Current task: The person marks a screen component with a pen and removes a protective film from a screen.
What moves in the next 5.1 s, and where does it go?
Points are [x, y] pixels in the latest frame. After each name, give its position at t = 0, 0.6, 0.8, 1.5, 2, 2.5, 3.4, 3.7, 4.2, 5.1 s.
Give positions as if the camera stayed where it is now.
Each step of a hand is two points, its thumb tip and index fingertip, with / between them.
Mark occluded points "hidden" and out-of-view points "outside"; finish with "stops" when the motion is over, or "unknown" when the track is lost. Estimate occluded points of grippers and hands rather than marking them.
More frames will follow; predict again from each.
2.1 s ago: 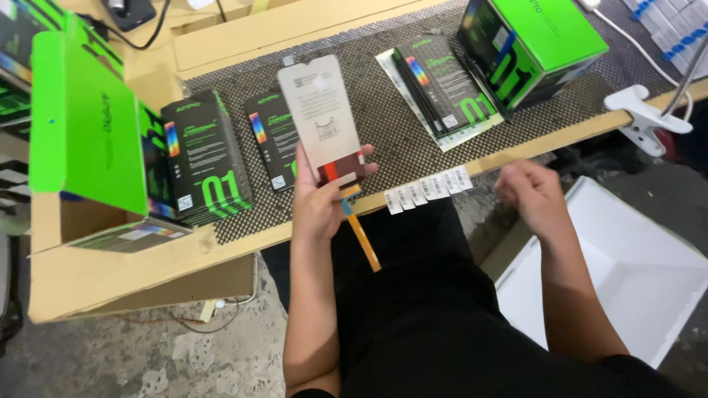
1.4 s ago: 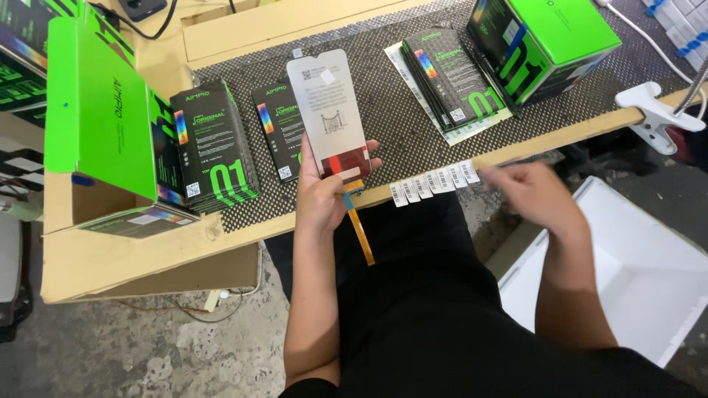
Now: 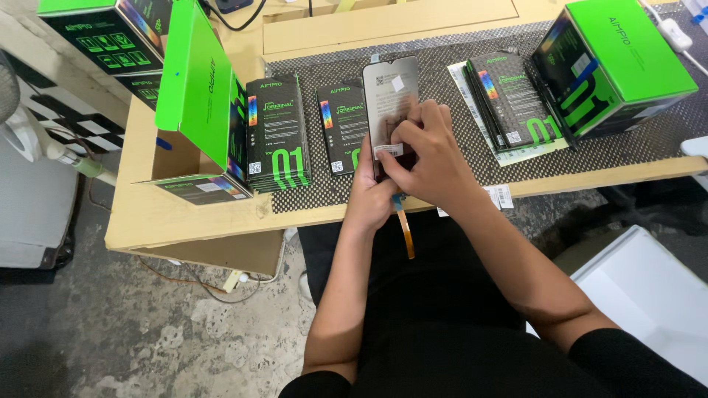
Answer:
black pen: [555, 116] [555, 116] [555, 116] [555, 116] [569, 115] [590, 217] [560, 237] [552, 236] [552, 216] [464, 165]
left hand: [404, 175]/[381, 122] [396, 181]/[382, 128] [396, 191]/[377, 123] [397, 196]/[374, 123] [398, 187]/[381, 122] [395, 186]/[380, 121] [395, 186]/[377, 120] [395, 186]/[378, 120] [399, 185]/[374, 122] [400, 172]/[388, 127]
right hand: [381, 153]/[399, 147] [387, 151]/[421, 149] [402, 144]/[438, 126] [558, 142]/[560, 121] [578, 157]/[592, 151] [586, 261]/[576, 253] [558, 279]/[571, 292] [547, 274]/[558, 289] [464, 213]/[478, 197] [407, 163]/[417, 161]

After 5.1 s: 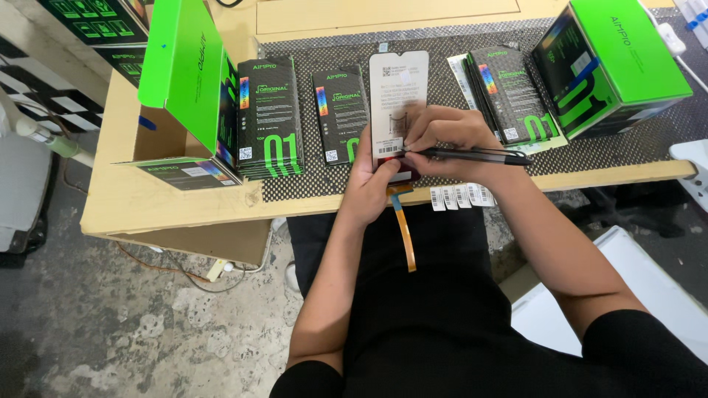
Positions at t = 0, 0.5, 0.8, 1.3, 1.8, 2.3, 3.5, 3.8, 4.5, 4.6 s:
black pen: [467, 155] [461, 157] [462, 155] [464, 157] [468, 158] [556, 129] [602, 152] [593, 153] [558, 120] [556, 126]
right hand: [405, 153]/[415, 151] [395, 155]/[406, 153] [399, 153]/[409, 151] [403, 151]/[412, 150] [405, 155]/[418, 156] [536, 127]/[563, 66] [579, 163]/[594, 89] [571, 159]/[586, 92] [561, 153]/[574, 143] [562, 163]/[568, 141]

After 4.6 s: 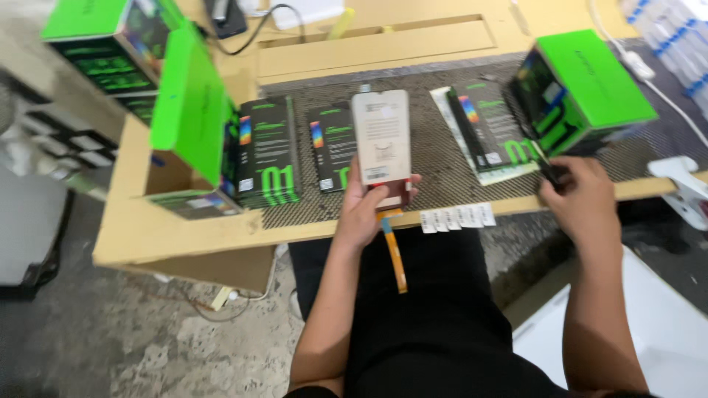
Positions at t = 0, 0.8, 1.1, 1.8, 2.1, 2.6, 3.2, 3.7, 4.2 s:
phone screen with orange flex cable: [382, 148] [381, 150] [383, 151] [409, 168] [450, 168] [481, 170] [569, 157] [549, 171] [526, 166]
white barcode sticker: [376, 174] [373, 180] [377, 186] [400, 206] hidden hidden hidden hidden hidden
black AiMPro sleeve: [333, 148] [333, 148] [333, 148] [333, 148] [333, 148] [333, 148] [368, 174] [389, 197] [385, 220]
left hand: [389, 188]/[375, 149] [371, 192]/[380, 146] [369, 211]/[368, 156] [413, 241]/[391, 171] [420, 228]/[412, 167] [453, 241]/[447, 174] [396, 198]/[373, 164] [404, 222]/[387, 152] [398, 242]/[398, 190]
right hand: [546, 183]/[550, 162] [423, 273]/[415, 270] [422, 271]/[407, 264] [444, 265]/[430, 258] [455, 234]/[461, 183] [467, 212]/[470, 199] [549, 187]/[559, 180] [543, 205]/[560, 175] [524, 203]/[530, 177]

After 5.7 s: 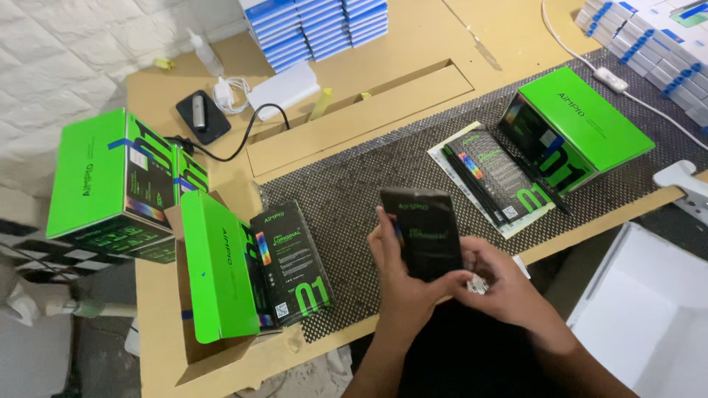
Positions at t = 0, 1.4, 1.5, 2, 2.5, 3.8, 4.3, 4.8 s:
black AiMPro sleeve: [425, 241] [494, 175] [493, 177] [514, 229] stops
black AiMPro sleeve: [291, 261] [291, 261] [291, 261] [291, 261] [291, 261] [422, 253] [421, 274] [435, 286]
left hand: [469, 279]/[375, 206] [496, 227]/[483, 191] [495, 226]/[483, 190] [439, 302]/[410, 250] [326, 335]/[297, 307] [390, 286]/[364, 247] [423, 306]/[381, 261] [420, 302]/[376, 252]
right hand: [451, 285]/[448, 246] [518, 199]/[511, 174] [517, 197]/[511, 173] [520, 221]/[510, 203] [495, 299]/[479, 294] [490, 252]/[494, 231] [477, 253]/[464, 246] [515, 245]/[520, 258]

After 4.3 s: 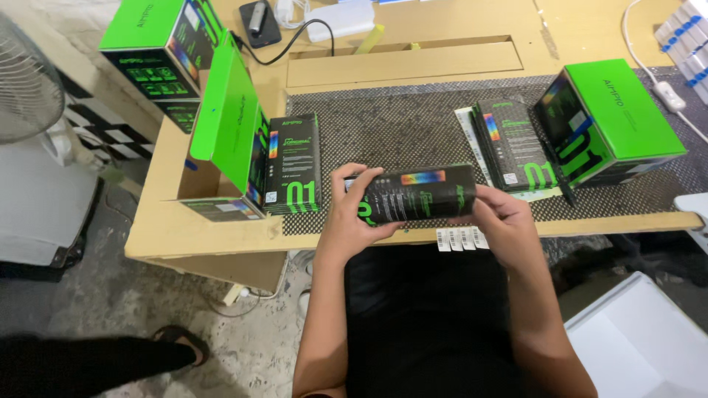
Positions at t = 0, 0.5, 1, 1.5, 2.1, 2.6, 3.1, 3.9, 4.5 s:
black AiMPro sleeve: [412, 193] [422, 198] [390, 166] [374, 155] [358, 158] stops
phone screen with orange flex cable: hidden [503, 199] [542, 163] [519, 172] [485, 136] [436, 117] [400, 73] [397, 96] [398, 95]
left hand: [403, 228]/[379, 171] [402, 225]/[378, 159] [394, 202]/[368, 193] [394, 204]/[378, 179] [364, 196]/[376, 182] [408, 168]/[419, 125] [401, 158]/[388, 81] [398, 150]/[389, 106] [420, 155]/[395, 107]
right hand: [470, 199]/[461, 190] [510, 207]/[510, 223] [585, 190]/[581, 203] [564, 194]/[559, 207] [540, 122]/[558, 153] [458, 94]/[451, 90] [435, 130]/[449, 169] [408, 170]/[439, 184] [401, 170]/[428, 181]

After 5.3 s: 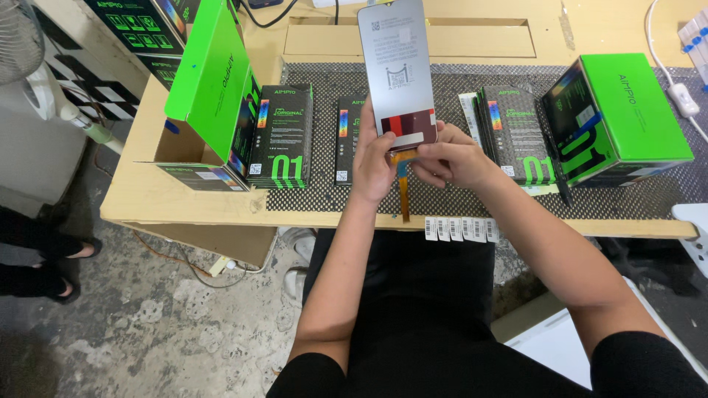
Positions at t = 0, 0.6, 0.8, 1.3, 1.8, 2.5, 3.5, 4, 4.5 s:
phone screen with orange flex cable: [398, 75] [389, 81] [385, 83] [384, 83] [381, 89] [403, 111] [430, 135] [431, 137] [440, 131]
left hand: [396, 136]/[385, 87] [385, 142]/[377, 89] [382, 142]/[371, 90] [380, 142]/[372, 92] [387, 141]/[380, 94] [390, 182]/[385, 126] [422, 220]/[402, 151] [421, 218]/[408, 151] [425, 208]/[416, 144]
right hand: [417, 149]/[444, 175] [395, 181]/[396, 187] [392, 201]/[393, 213] [398, 261]/[398, 275] [403, 245]/[395, 235] [408, 225]/[420, 198] [428, 209]/[433, 196] [432, 225]/[431, 206] [449, 168]/[438, 152]

